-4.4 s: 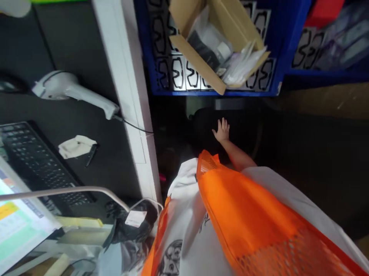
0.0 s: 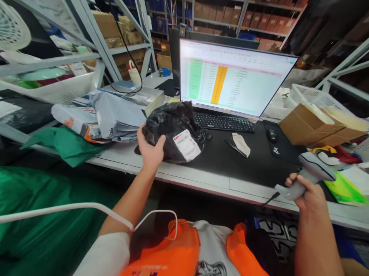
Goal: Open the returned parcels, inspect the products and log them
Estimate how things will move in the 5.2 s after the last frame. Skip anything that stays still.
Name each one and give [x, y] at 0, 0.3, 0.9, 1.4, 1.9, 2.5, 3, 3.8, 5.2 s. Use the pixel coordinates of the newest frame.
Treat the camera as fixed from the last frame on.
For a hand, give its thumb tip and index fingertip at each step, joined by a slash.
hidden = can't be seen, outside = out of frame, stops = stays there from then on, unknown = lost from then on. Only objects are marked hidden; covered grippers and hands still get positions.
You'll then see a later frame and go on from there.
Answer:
black plastic mailer with label: [176, 133] [208, 126] [198, 139] [191, 141] [189, 146] [186, 148] [193, 130] [199, 122] [195, 141]
gray barcode scanner: [308, 175] [254, 167] [291, 171] stops
thin black utility knife: [235, 148] [235, 148] [235, 148] [235, 148] [235, 148] [231, 145] [253, 139] [257, 132] [249, 145]
left hand: [164, 138]/[146, 125] [195, 127]/[186, 112] [180, 129]/[177, 130] [172, 120]/[170, 129] [179, 128]/[179, 134] [180, 134]/[181, 132] [190, 106]/[184, 115] [183, 102]/[183, 110] [175, 122]/[178, 117]
right hand: [291, 175]/[294, 172] [245, 181]/[251, 185] [289, 168]/[292, 171] [237, 129]/[239, 126] [235, 128]/[237, 128] [232, 147]/[233, 146] [252, 144]/[250, 142] [257, 137]/[257, 135] [208, 157]/[214, 163]

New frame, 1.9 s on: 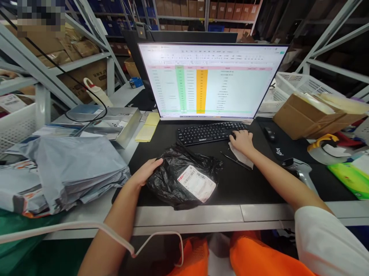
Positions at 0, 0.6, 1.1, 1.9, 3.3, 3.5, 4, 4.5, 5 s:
black plastic mailer with label: [183, 178] [180, 180] [184, 164] [189, 159] [190, 181] [198, 185] [195, 190] [204, 189] [213, 184]
thin black utility knife: [235, 161] [231, 158] [258, 152] [260, 140] [261, 171] [261, 171] [261, 171] [263, 165] [265, 160]
light blue plastic bag: hidden hidden hidden hidden [188, 179] [192, 189] [189, 188] [203, 179] [206, 164]
left hand: [165, 159]/[167, 163] [169, 164]/[169, 157] [171, 134]/[167, 145] [160, 138]/[164, 144] [156, 160]/[159, 152] [184, 182]/[181, 180] [174, 177]/[179, 174] [192, 175]/[193, 163] [183, 167]/[180, 170]
right hand: [231, 135]/[233, 133] [233, 160]/[234, 158] [258, 159]/[254, 155] [261, 146]/[259, 142] [212, 200]/[221, 202] [200, 194]/[194, 188] [196, 184]/[194, 177] [212, 171]/[219, 174] [265, 154]/[259, 152]

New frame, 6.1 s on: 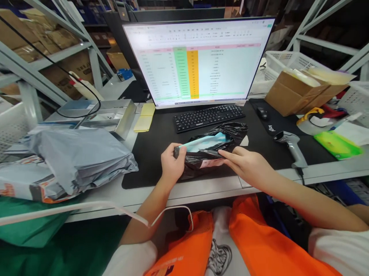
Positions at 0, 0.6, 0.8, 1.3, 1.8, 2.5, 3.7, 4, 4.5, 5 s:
black plastic mailer with label: [208, 156] [206, 151] [209, 152] [210, 161] [210, 165] [208, 159] [218, 167] [217, 167] [214, 170] [221, 172]
thin black utility knife: [212, 154] [267, 136] [266, 138] [263, 142] [263, 142] [263, 142] [263, 142] [263, 142] [263, 142] hidden
light blue plastic bag: [203, 143] [202, 137] [208, 138] [211, 146] [207, 152] [211, 145] [218, 149] [220, 148] [216, 144] [222, 158]
clear oval case with logo: hidden hidden hidden hidden hidden [203, 146] [219, 148] [221, 147] [212, 142] [205, 158]
left hand: [183, 146]/[183, 151] [184, 148]/[186, 143] [198, 145]/[191, 145] [208, 144]/[198, 153] [212, 145]/[202, 150] [195, 132]/[183, 138] [198, 165]/[204, 154] [199, 165]/[204, 152] [216, 153]/[211, 140] [205, 163]/[205, 158]
right hand: [225, 161]/[218, 150] [275, 141]/[274, 138] [245, 146]/[240, 139] [215, 154]/[216, 155] [217, 155]/[210, 156] [230, 161]/[233, 166] [226, 149]/[223, 144] [230, 143]/[230, 139] [223, 148]/[218, 141] [252, 147]/[252, 155]

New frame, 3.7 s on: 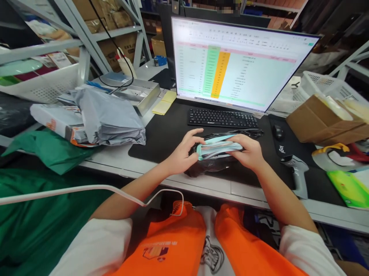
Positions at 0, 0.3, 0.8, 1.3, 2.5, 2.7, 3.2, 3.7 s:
black plastic mailer with label: [212, 163] [212, 164] [208, 164] [214, 169] [255, 204] [259, 205] [272, 214] [279, 232]
light blue plastic bag: [218, 147] [220, 148] [217, 141] [218, 156] [271, 166] [299, 182] [291, 169] [354, 230]
clear oval case with logo: [220, 150] [223, 149] [216, 142] [205, 154] [154, 130] [174, 141] stops
left hand: [195, 155]/[204, 147] [196, 157]/[205, 147] [215, 149]/[214, 137] [202, 154]/[203, 150] [149, 118]/[151, 121] [175, 128]/[169, 122] [263, 224]/[264, 178] [271, 214]/[262, 213]
right hand: [226, 150]/[224, 145] [232, 146]/[232, 142] [223, 147]/[220, 139] [250, 156]/[249, 164] [296, 181]/[297, 195] [329, 208]/[321, 219] [310, 183]/[295, 183] outside

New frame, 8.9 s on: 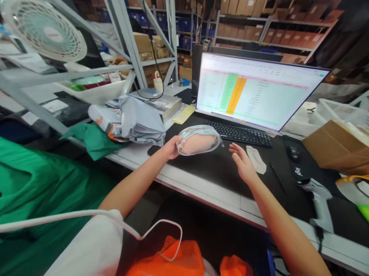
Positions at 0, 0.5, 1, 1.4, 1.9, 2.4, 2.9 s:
clear oval case with logo: [199, 140] [220, 147] [222, 151] [225, 154] [220, 152] [231, 145] [244, 152]
left hand: [184, 134]/[195, 139] [206, 143]/[211, 140] [217, 157]/[214, 151] [222, 162]/[218, 155] [212, 162]/[210, 137] [218, 151]/[211, 139] [225, 157]/[230, 141]
right hand: [233, 154]/[229, 146] [232, 156]/[234, 157] [236, 158]/[239, 160] [236, 162]/[240, 166] [233, 155]/[229, 162] [242, 156]/[241, 164] [263, 150]/[260, 160]

